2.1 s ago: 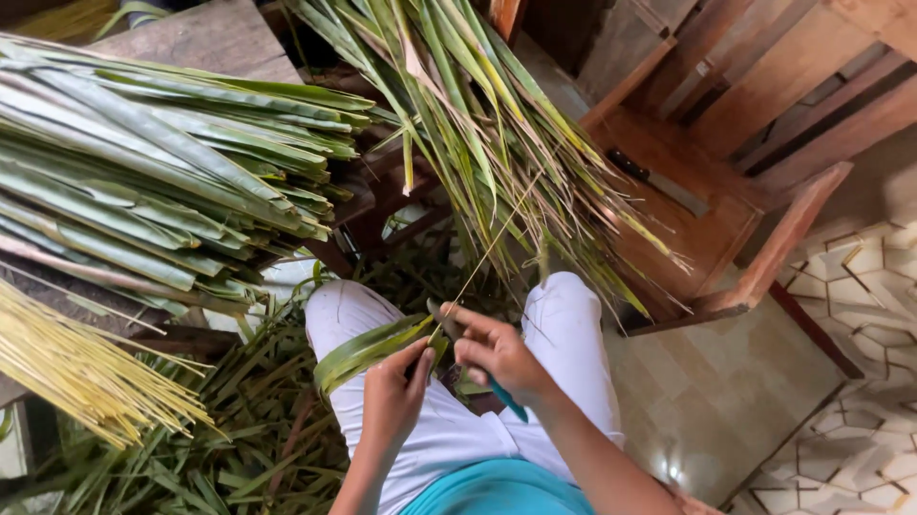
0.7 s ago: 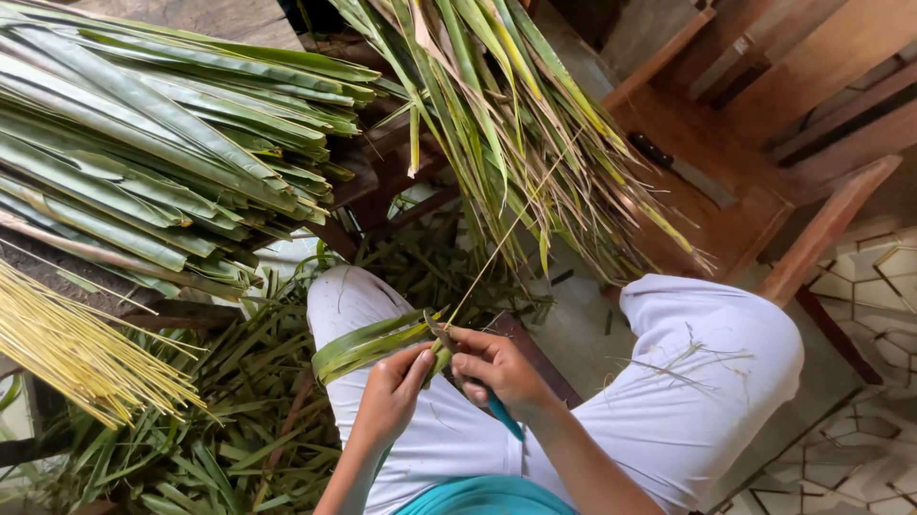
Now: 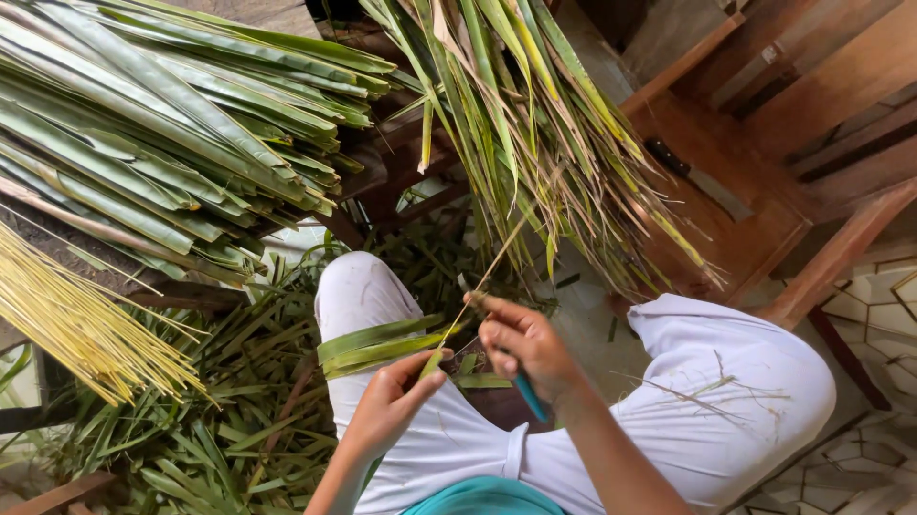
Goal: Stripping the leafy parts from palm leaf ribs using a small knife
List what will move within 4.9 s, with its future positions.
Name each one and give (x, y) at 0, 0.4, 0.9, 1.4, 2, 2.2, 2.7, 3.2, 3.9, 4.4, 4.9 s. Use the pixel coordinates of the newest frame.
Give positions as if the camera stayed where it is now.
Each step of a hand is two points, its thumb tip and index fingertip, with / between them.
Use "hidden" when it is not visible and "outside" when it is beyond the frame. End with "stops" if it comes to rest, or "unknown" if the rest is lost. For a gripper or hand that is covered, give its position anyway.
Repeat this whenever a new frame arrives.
small knife with teal handle: (507, 360) (547, 351) (538, 358) (546, 355) (520, 371) (561, 331) (551, 335) (506, 371) (525, 349) (538, 333) (514, 348)
palm leaf with thin yellow rib: (451, 329) (473, 338) (473, 335) (475, 326) (486, 319) (492, 321) (494, 311) (503, 296) (495, 309) (488, 316) (475, 302)
left hand: (442, 378)/(450, 357) (447, 374)/(460, 374) (447, 361)/(452, 347) (443, 373)/(451, 355) (468, 350)/(478, 351) (475, 380)/(474, 350) (461, 361)/(477, 343) (471, 334)/(475, 332) (470, 349)/(478, 319) (460, 360)/(462, 330) (467, 337)/(460, 303)
right hand: (488, 332)/(470, 296) (529, 314)/(513, 285) (524, 325)/(508, 292) (523, 317)/(503, 287) (501, 348)/(480, 313) (552, 298)/(538, 265) (540, 302)/(526, 262) (484, 340)/(478, 300) (506, 315)/(497, 299) (524, 297)/(515, 281) (495, 322)/(491, 281)

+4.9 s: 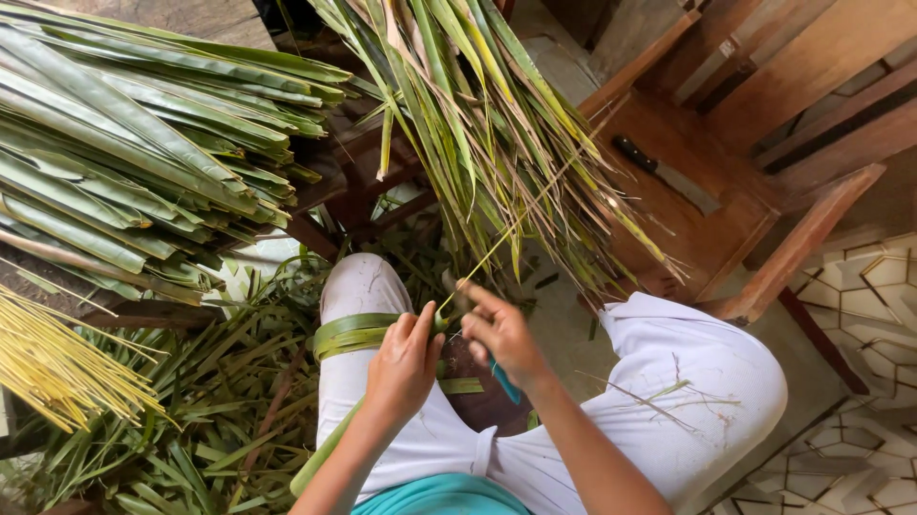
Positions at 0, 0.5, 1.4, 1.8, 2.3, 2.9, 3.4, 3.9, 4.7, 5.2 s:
small knife with teal handle: (484, 348) (482, 357) (510, 335) (480, 361) (505, 348) (529, 327) (485, 373) (487, 364) (514, 340) (530, 327)
left hand: (437, 339)/(429, 305) (441, 337)/(444, 313) (423, 363)/(439, 347) (442, 361)/(435, 327) (423, 351)/(420, 318) (401, 362)/(408, 330) (416, 353)/(427, 356) (406, 359)/(412, 331) (384, 363)/(395, 331) (382, 368)/(393, 335)
right hand: (464, 323)/(460, 282) (460, 329)/(456, 298) (495, 304)/(482, 273) (458, 341)/(442, 303) (485, 309)/(467, 279) (520, 287)/(507, 256) (461, 344)/(439, 316) (466, 327)/(446, 296) (504, 298)/(487, 269) (517, 294)/(507, 252)

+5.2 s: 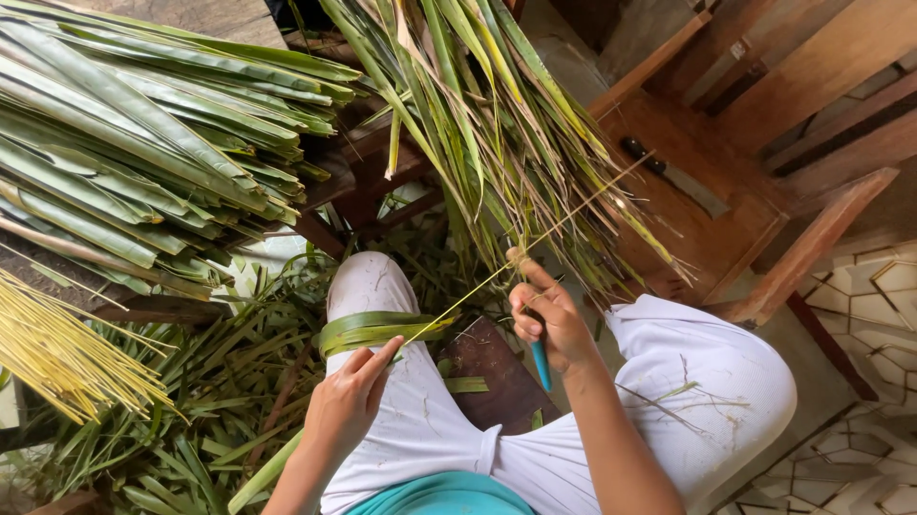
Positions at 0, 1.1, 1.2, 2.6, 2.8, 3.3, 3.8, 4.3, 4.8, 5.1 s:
small knife with teal handle: (533, 326) (539, 312) (517, 331) (513, 334) (521, 327) (499, 344) (518, 323) (521, 316) (508, 328) (520, 309)
palm leaf with thin yellow rib: (444, 315) (403, 297) (406, 269) (480, 284) (479, 288) (481, 291) (469, 317) (459, 329) (469, 306) (465, 317)
left hand: (386, 368)/(397, 334) (387, 342)/(401, 332) (390, 314)/(409, 307) (451, 321)/(453, 283) (442, 321)/(449, 312) (461, 322)/(469, 315) (448, 359)/(459, 351) (430, 375)/(439, 360) (458, 335)/(466, 325) (443, 358)/(451, 350)
right hand: (520, 293)/(510, 252) (534, 281)/(535, 254) (508, 294)/(501, 269) (504, 298)/(502, 270) (516, 291)/(513, 263) (479, 317)/(472, 294) (505, 293)/(496, 266) (508, 285)/(501, 267) (491, 293)/(486, 267) (509, 271)/(510, 251)

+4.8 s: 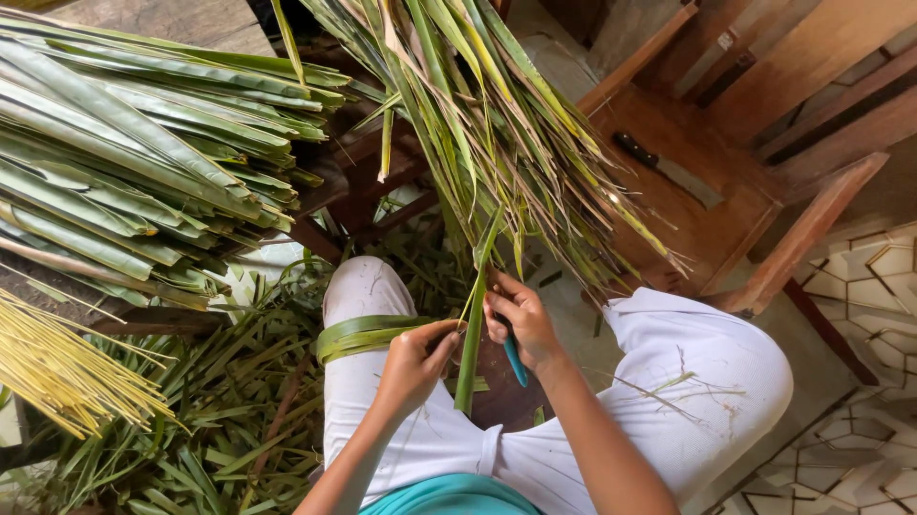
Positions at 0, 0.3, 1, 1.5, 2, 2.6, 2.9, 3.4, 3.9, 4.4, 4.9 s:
small knife with teal handle: (504, 329) (516, 310) (493, 334) (512, 308) (503, 327) (514, 306) (510, 322) (505, 324) (503, 344) (539, 294) (502, 340)
palm leaf with thin yellow rib: (464, 309) (461, 319) (453, 304) (451, 330) (448, 307) (450, 331) (438, 322) (447, 328) (447, 332) (441, 341) (448, 331)
left hand: (454, 338)/(462, 327) (440, 361)/(447, 353) (441, 338)/(443, 331) (430, 377)/(436, 368) (434, 344)/(441, 338) (430, 376)/(438, 369) (420, 365)/(431, 358) (432, 362)/(444, 357) (431, 360)/(448, 360) (416, 386)/(431, 384) (432, 369)/(443, 360)
right hand: (486, 295)/(481, 270) (504, 273)/(504, 253) (473, 306)/(469, 272) (503, 273)/(498, 241) (486, 298)/(486, 255) (504, 272)/(494, 245) (496, 291)/(490, 247) (490, 290)/(475, 262) (483, 317)/(467, 281) (534, 250)/(524, 220) (486, 309)/(467, 282)

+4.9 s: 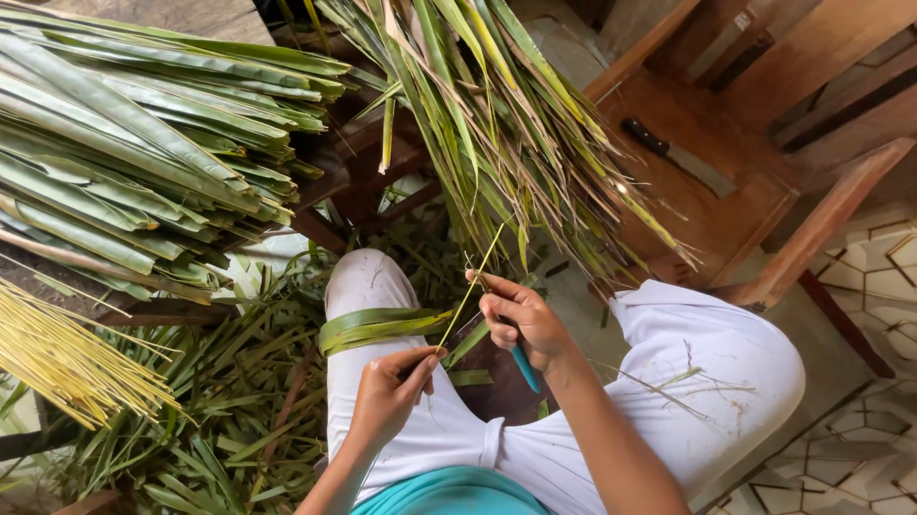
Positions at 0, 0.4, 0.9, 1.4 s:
small knife with teal handle: (506, 333) (539, 283) (512, 310) (479, 360)
palm leaf with thin yellow rib: (451, 325) (434, 337) (465, 315) (454, 292)
left hand: (435, 363)/(446, 354) (409, 388)/(421, 380) (443, 358)/(453, 347) (433, 340)/(441, 328)
right hand: (489, 302)/(470, 274) (535, 243)/(529, 216) (502, 275)/(490, 247) (458, 338)/(438, 310)

